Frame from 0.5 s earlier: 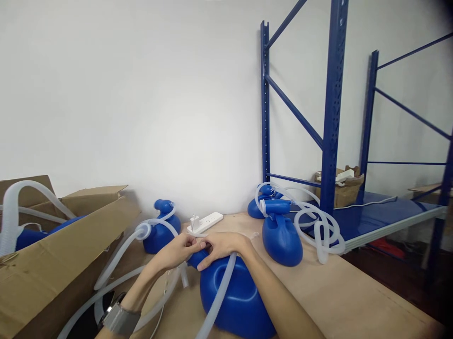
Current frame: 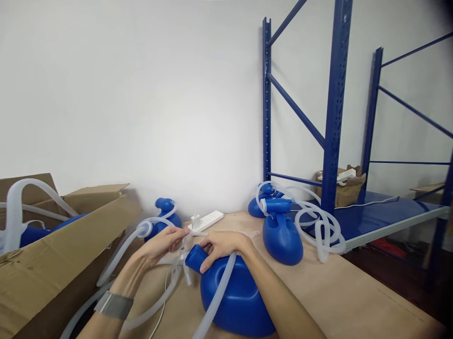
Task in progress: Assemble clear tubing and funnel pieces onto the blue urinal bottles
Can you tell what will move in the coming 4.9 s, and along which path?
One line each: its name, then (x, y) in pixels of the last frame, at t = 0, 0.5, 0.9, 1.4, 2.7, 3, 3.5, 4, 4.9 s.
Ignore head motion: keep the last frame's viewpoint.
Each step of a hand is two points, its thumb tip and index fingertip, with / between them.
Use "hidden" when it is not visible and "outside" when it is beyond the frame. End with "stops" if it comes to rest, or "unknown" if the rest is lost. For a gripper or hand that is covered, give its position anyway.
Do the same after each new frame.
blue urinal bottle: (235, 294) (237, 291) (237, 293) (248, 279) stops
blue funnel with handle: hidden hidden hidden (219, 251) (208, 217) (209, 211) (209, 211) (208, 216) (241, 200)
clear corrugated tube: (220, 292) (230, 288) (258, 290) (277, 275) (277, 260) (272, 252) (274, 252) (273, 267) (258, 262)
left hand: (194, 230)/(178, 245) (206, 232)/(208, 229) (203, 234)/(206, 236) (201, 234)/(204, 240) (197, 233)/(200, 213) (200, 229)/(204, 230) (205, 227)/(190, 238) (204, 234)/(202, 241) (207, 239)/(208, 259)
right hand: (200, 274)/(207, 261) (203, 276)/(202, 257) (216, 276)/(204, 246) (226, 266)/(218, 236) (206, 217)/(222, 196) (207, 201)/(212, 190) (208, 210)/(208, 187) (205, 225)/(202, 192) (235, 197)/(239, 181)

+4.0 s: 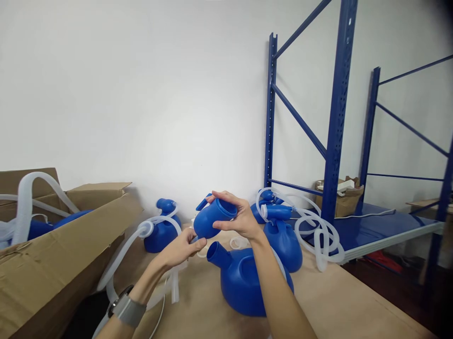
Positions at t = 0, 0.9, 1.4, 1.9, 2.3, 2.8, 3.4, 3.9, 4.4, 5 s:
blue funnel with handle: (214, 218) (250, 204) (236, 225) (235, 212) (240, 211) (224, 219) (219, 221) (220, 222) (222, 223) (230, 227)
clear corrugated tube: (282, 268) (264, 264) (260, 269) stops
white sealing ring: (202, 252) hidden hidden hidden (195, 248) (202, 217) (200, 220) (199, 223) (200, 222) (208, 222)
left hand: (209, 236)/(205, 242) (209, 241)/(208, 262) unknown
right hand: (213, 226)/(211, 194) (240, 200)/(244, 185) (224, 224)/(220, 205) (233, 196)/(233, 189) (228, 213)/(227, 199) (211, 231)/(205, 202) (210, 239)/(208, 187) (210, 241)/(204, 194) (209, 243)/(204, 193) (220, 226)/(215, 183)

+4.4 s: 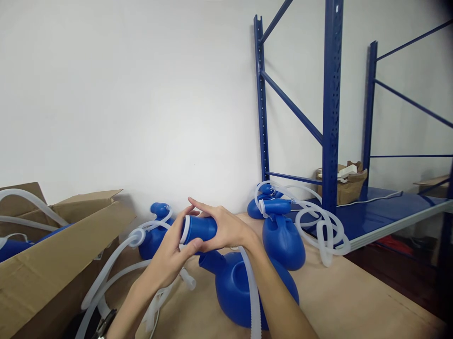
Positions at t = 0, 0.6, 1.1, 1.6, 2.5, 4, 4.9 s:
blue urinal bottle: (246, 287) (246, 287) (246, 287) (240, 284) (228, 278) (229, 279) (233, 277)
blue funnel with handle: (201, 230) (199, 238) (165, 301) (170, 302) (151, 323) stops
white sealing ring: (185, 229) (188, 229) (175, 260) hidden hidden (151, 288) (151, 288)
white sealing ring: (232, 244) (232, 244) (232, 244) (222, 239) (197, 226) hidden hidden
left hand: (199, 232)/(194, 206) (199, 243)/(194, 201) (184, 271)/(185, 256) (180, 271)/(184, 255) (202, 232)/(204, 216) (167, 277)/(168, 267) unknown
right hand: (194, 251)/(188, 196) (200, 233)/(200, 184) (235, 242)/(236, 234) unknown

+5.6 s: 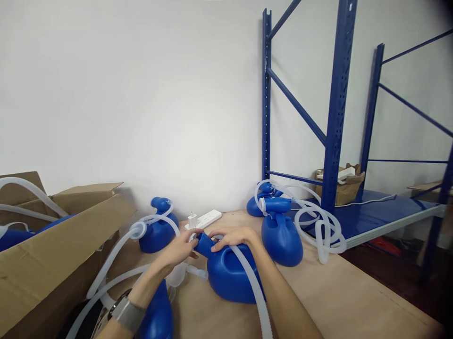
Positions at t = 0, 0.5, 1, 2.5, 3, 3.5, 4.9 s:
blue urinal bottle: (234, 271) (232, 272) (232, 273) (235, 269) (234, 271) (235, 269) (239, 262)
clear corrugated tube: (251, 276) (251, 276) (251, 276) (251, 276) (270, 277) (272, 273) (281, 271)
white sealing ring: (194, 238) (202, 240) (201, 241) stops
left hand: (201, 238)/(204, 233) (194, 220)/(204, 223) (193, 221)/(210, 222) (183, 269)/(186, 263) (199, 266)/(184, 281) (193, 277)/(202, 263) (189, 225)/(172, 233)
right hand: (210, 252)/(204, 241) (206, 253)/(207, 246) (205, 251)/(205, 245) (216, 241)/(214, 235) (221, 275)/(205, 229) (232, 267)/(214, 236) (233, 260)/(217, 239)

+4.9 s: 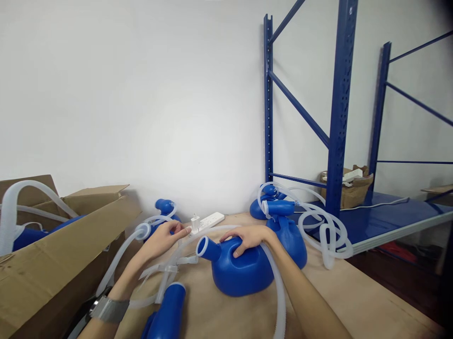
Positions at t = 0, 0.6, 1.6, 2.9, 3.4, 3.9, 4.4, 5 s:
blue funnel with handle: (168, 313) (168, 313) (156, 318) (194, 243) (195, 217) (191, 228) (190, 225) (202, 247)
clear corrugated tube: (277, 274) (278, 274) (266, 283) stops
translucent cap with strap: hidden hidden (178, 285) (168, 228) (167, 215) (167, 220) (167, 226) (181, 249)
left hand: (191, 227)/(175, 235) (198, 252)/(190, 246) (172, 316)/(186, 287) (183, 236)/(180, 224) (168, 208)/(172, 195) unknown
right hand: (235, 263)/(219, 242) (220, 241)/(220, 241) (224, 250)/(221, 235) (212, 259)/(199, 223) (212, 217)/(208, 202) (205, 208)/(198, 215) (213, 207)/(204, 216) (209, 218)/(203, 219)

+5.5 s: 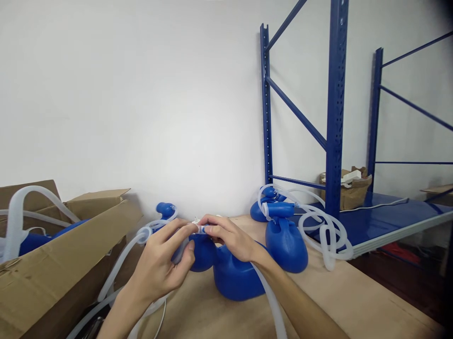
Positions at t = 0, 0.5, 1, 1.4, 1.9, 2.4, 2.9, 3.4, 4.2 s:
blue funnel with handle: (201, 251) (200, 253) (196, 250) (168, 289) (166, 255) (191, 312) (197, 303) (192, 297) (238, 193)
clear corrugated tube: (268, 286) (268, 286) (268, 286) (268, 286) (268, 286) (268, 286) (269, 278) (232, 259) (270, 266)
translucent cap with strap: (180, 250) (181, 248) (175, 250) (165, 258) (153, 237) (170, 261) (185, 281) (178, 288) (261, 185)
left hand: (187, 240)/(200, 231) (184, 247)/(201, 232) (188, 255)/(195, 230) (172, 272)/(177, 253) (169, 243)/(171, 229) (197, 273)/(200, 267) (179, 263)/(185, 256) (186, 237)/(189, 240) (198, 226)/(201, 223)
right hand: (203, 227)/(200, 233) (204, 234)/(200, 224) (204, 220)/(200, 220) (227, 267)/(217, 235) (230, 267)/(217, 244) (231, 260)/(221, 238) (218, 258)/(212, 241) (188, 330)/(183, 281) (234, 199)/(246, 176)

